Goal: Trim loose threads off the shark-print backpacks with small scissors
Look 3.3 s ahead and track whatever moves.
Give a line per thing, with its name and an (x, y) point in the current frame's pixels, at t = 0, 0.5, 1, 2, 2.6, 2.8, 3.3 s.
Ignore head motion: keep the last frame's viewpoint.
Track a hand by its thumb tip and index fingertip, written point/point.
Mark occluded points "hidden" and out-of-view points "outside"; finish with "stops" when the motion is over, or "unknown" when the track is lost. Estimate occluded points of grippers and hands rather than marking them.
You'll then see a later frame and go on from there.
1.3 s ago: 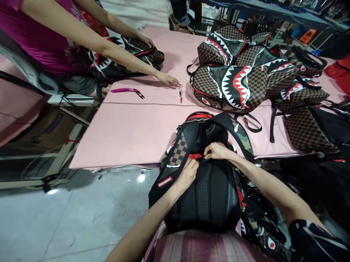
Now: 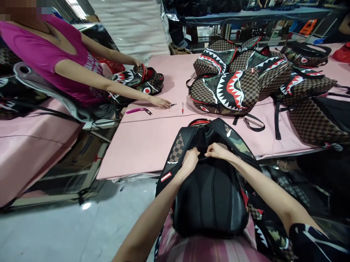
checkered shark-print backpack: (208, 182) (210, 180) (210, 181) (210, 176) (208, 177) (205, 176) (203, 174)
small black scissors: hidden hidden hidden hidden (224, 165) (234, 168) (247, 128)
left hand: (198, 153)/(198, 156) (199, 154)/(200, 165) (210, 150)/(206, 150) (202, 148)/(203, 150) (170, 162)/(166, 151) (157, 142)/(158, 142) (158, 135)/(162, 137)
right hand: (206, 155)/(208, 155) (210, 144)/(210, 145) (219, 148)/(218, 147) (206, 144)/(208, 145) (220, 168)/(220, 160) (231, 168)/(233, 154) (236, 129)/(236, 129)

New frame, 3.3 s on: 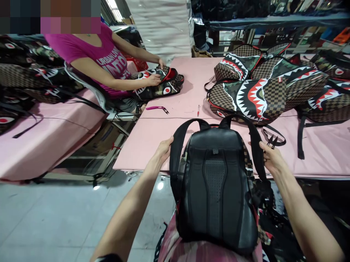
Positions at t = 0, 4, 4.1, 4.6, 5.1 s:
checkered shark-print backpack: (216, 186) (141, 131) stops
checkered shark-print backpack: (246, 100) (246, 100) (246, 100) (241, 100) (221, 123)
small black scissors: (271, 143) (287, 158) stops
left hand: (175, 137)/(178, 139) (204, 136)/(200, 130) (222, 130)/(218, 123) (278, 115)/(273, 102) (203, 140)/(209, 130)
right hand: (259, 143)/(257, 142) (293, 163)/(295, 156) stops

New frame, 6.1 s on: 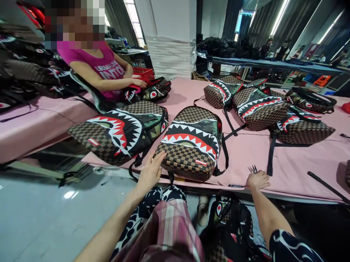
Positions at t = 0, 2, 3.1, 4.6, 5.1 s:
checkered shark-print backpack: (191, 143) (158, 189) (154, 189) (145, 194) (147, 179)
small black scissors: (253, 170) hidden hidden (207, 165) (207, 165)
left hand: (159, 167)/(167, 154) (119, 219)/(118, 205) (180, 182)/(177, 167) (154, 196)/(163, 188) (163, 200)/(173, 194)
right hand: (257, 174)/(259, 171) (193, 199)/(195, 190) (214, 176)/(214, 175) (159, 167)/(156, 163) unknown

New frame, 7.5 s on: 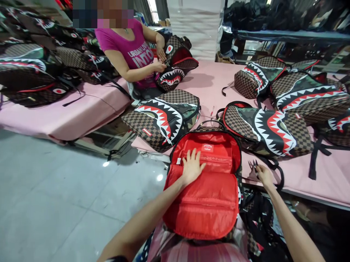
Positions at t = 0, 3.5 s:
checkered shark-print backpack: (203, 182) (224, 194)
left hand: (205, 165)/(201, 154) (192, 180)/(194, 181)
right hand: (256, 166)/(254, 170) (255, 190)/(248, 170)

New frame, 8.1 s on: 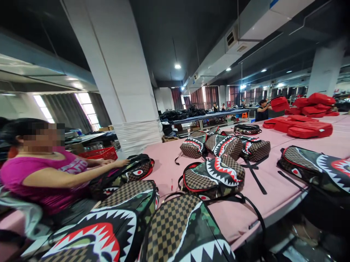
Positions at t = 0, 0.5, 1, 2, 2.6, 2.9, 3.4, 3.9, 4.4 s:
checkered shark-print backpack: hidden (176, 227) (172, 249) outside outside (187, 261) (186, 259) (191, 258) (189, 261)
small black scissors: hidden (212, 236) hidden hidden hidden hidden outside outside outside

